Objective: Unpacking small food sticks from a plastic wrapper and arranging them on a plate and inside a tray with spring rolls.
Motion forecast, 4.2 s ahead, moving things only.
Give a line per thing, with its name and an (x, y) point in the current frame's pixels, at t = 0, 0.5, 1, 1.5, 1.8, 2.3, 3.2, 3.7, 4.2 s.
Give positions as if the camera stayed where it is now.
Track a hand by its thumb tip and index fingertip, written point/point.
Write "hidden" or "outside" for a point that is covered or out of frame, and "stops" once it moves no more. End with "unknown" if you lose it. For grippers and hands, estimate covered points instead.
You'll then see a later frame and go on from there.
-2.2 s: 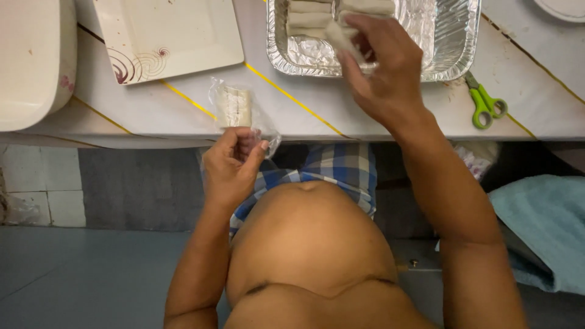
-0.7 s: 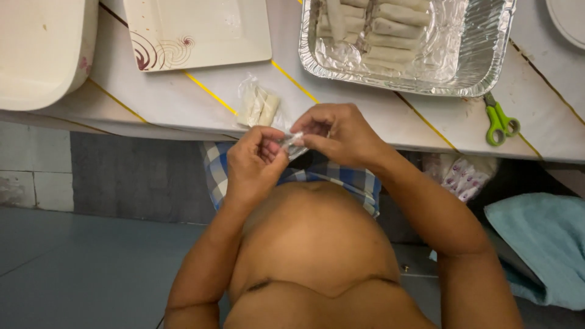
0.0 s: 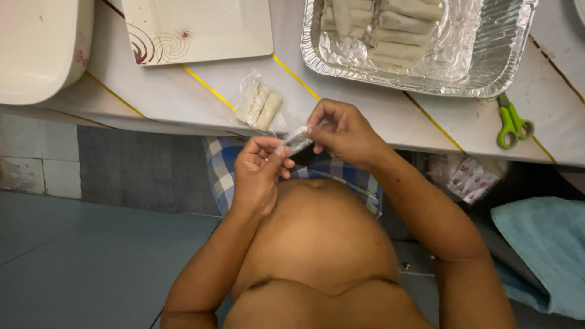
clear plastic bag of spring rolls: (268, 113) (269, 112) (268, 110) (274, 110) (275, 110) (280, 109) (293, 119) (284, 111) (281, 107)
left hand: (283, 148)/(279, 144) (300, 148)/(286, 140) (279, 141)/(274, 136) (293, 137)/(283, 136) (281, 131)/(280, 131) (283, 127)/(279, 128) (295, 143)/(306, 100) (283, 144)/(282, 86) (312, 136)/(303, 131)
right hand: (308, 132)/(312, 129) (300, 131)/(299, 122) (303, 136)/(301, 131) (295, 121)/(298, 118) (304, 115)/(305, 106) (313, 130)/(303, 132) (314, 125)/(322, 112) (310, 125)/(317, 127) (322, 130)/(308, 127)

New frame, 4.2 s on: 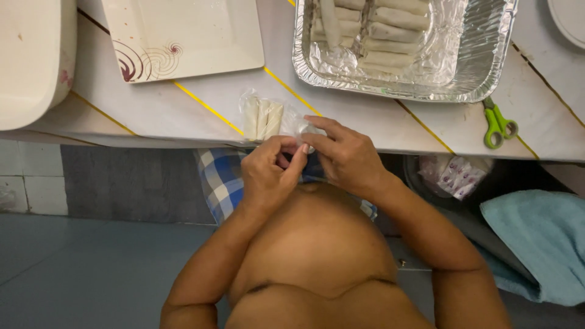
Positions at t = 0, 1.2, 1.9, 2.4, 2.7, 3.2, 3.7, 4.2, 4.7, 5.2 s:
clear plastic bag of spring rolls: (274, 121) (271, 123) (281, 121) (284, 122) (283, 122) (278, 123) (278, 124) (279, 124) (281, 122) (298, 129)
white spring roll: (330, 26) (324, 20) (323, 148) (321, 144) (314, 131) (301, 132) (292, 130) (291, 129) (292, 124) (300, 128)
left hand: (307, 148)/(298, 144) (292, 149)/(290, 149) (300, 146)/(297, 143) (307, 151)/(304, 145) (311, 154)/(308, 147) (314, 161)/(314, 152) (321, 167)/(324, 161) (327, 168)/(330, 163) (329, 171)/(330, 167) (301, 155)/(291, 99)
right hand: (317, 142)/(303, 140) (324, 36)/(336, 14) (329, 160)/(331, 147) (320, 151)/(323, 140) (314, 139)/(322, 132) (313, 151)/(314, 134) (298, 147)/(314, 118) (299, 141)/(304, 123) (289, 144)/(305, 118) (317, 127)/(318, 123)

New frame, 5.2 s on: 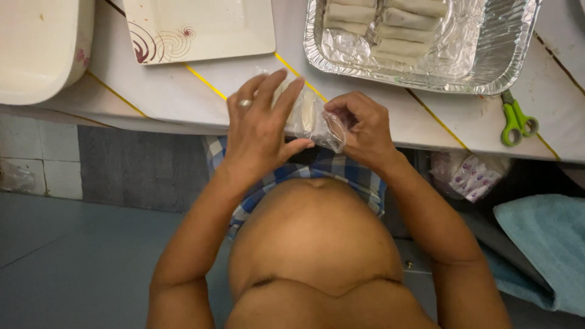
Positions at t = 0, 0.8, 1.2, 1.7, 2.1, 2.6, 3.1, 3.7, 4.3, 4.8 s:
clear plastic bag of spring rolls: (306, 115) (310, 116) (309, 117) (306, 115) (285, 116) (286, 139) (275, 142) (273, 168) (281, 173) (286, 179)
white spring roll: (308, 114) (311, 113) (310, 117) (300, 113) (278, 122) (286, 137) (271, 146) (272, 168) (279, 167) (280, 174)
left hand: (308, 143)/(300, 83) (309, 144)/(317, 88) (306, 137)/(316, 97) (308, 139)/(302, 79) (283, 142)/(275, 114) (283, 141)/(288, 125) (266, 148)/(268, 137) (278, 170)/(269, 143) (284, 187)/(277, 146) (288, 198)/(287, 158)
right hand: (326, 114)/(326, 110) (324, 117)/(333, 116) (325, 119)/(340, 121) (323, 96)/(323, 102) (273, 98)/(293, 80) (269, 94)/(297, 81) (304, 95)/(321, 76) (278, 160)/(301, 152) (291, 185)/(299, 169) (298, 182)/(299, 167)

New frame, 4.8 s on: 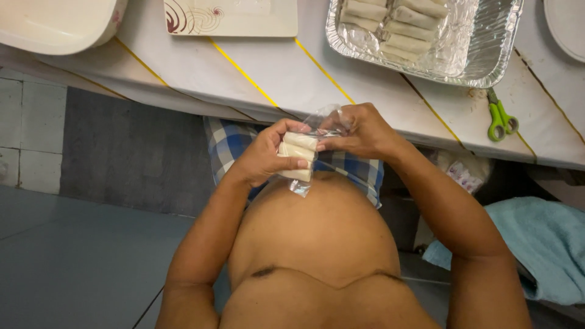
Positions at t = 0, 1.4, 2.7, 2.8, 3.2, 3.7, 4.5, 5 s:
clear plastic bag of spring rolls: (305, 146) (303, 138) (299, 140) (299, 139) (293, 123) (297, 85) (305, 88) (305, 88)
white spring roll: (301, 141) (305, 131) (298, 132) (299, 132) (294, 117) (305, 83) stops
left hand: (307, 164)/(306, 129) (290, 144)/(292, 124) (289, 144)/(294, 126) (291, 144)/(296, 128) (284, 122)/(284, 111) (289, 85)/(284, 66) (302, 111)/(300, 60) (299, 110)/(304, 56)
right hand: (319, 147)/(320, 133) (317, 153)/(326, 140) (324, 157)/(331, 160) (324, 156)/(331, 155) (310, 138)/(319, 128) (307, 106)/(320, 100) (318, 110)/(323, 101) (307, 106)/(324, 95)

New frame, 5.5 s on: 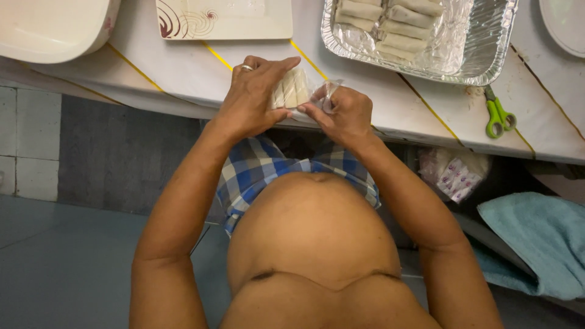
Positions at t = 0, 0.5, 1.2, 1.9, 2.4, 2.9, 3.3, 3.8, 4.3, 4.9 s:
left hand: (286, 117)/(295, 62) (282, 113)/(281, 74) (282, 114)/(278, 69) (277, 115)/(279, 73) (276, 117)/(279, 69) (273, 112)/(278, 76) (268, 116)/(266, 73) (264, 122)/(248, 68) (277, 122)/(260, 69) (294, 113)/(284, 57)
right hand: (301, 107)/(318, 101) (306, 109)/(309, 103) (313, 119)/(317, 78) (323, 106)/(319, 103) (337, 101)/(331, 115) (333, 105)/(326, 117) (338, 108)/(332, 116) (345, 120)/(339, 116) (343, 127)/(351, 115) (389, 99)/(391, 91)

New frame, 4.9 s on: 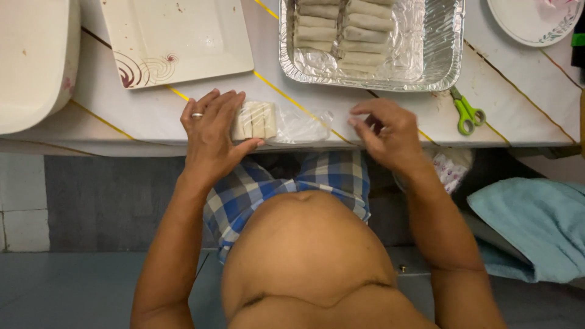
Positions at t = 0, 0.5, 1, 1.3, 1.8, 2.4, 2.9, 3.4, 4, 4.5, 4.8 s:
left hand: (263, 145)/(243, 95) (263, 136)/(238, 92) (218, 106)/(199, 77) (220, 104)/(200, 80) (215, 96)/(195, 73) stops
right hand: (351, 120)/(352, 113) (363, 43)/(372, 35) outside outside outside outside outside outside (325, 11)/outside (316, 35)/(316, 14) (312, 33)/(319, 21)

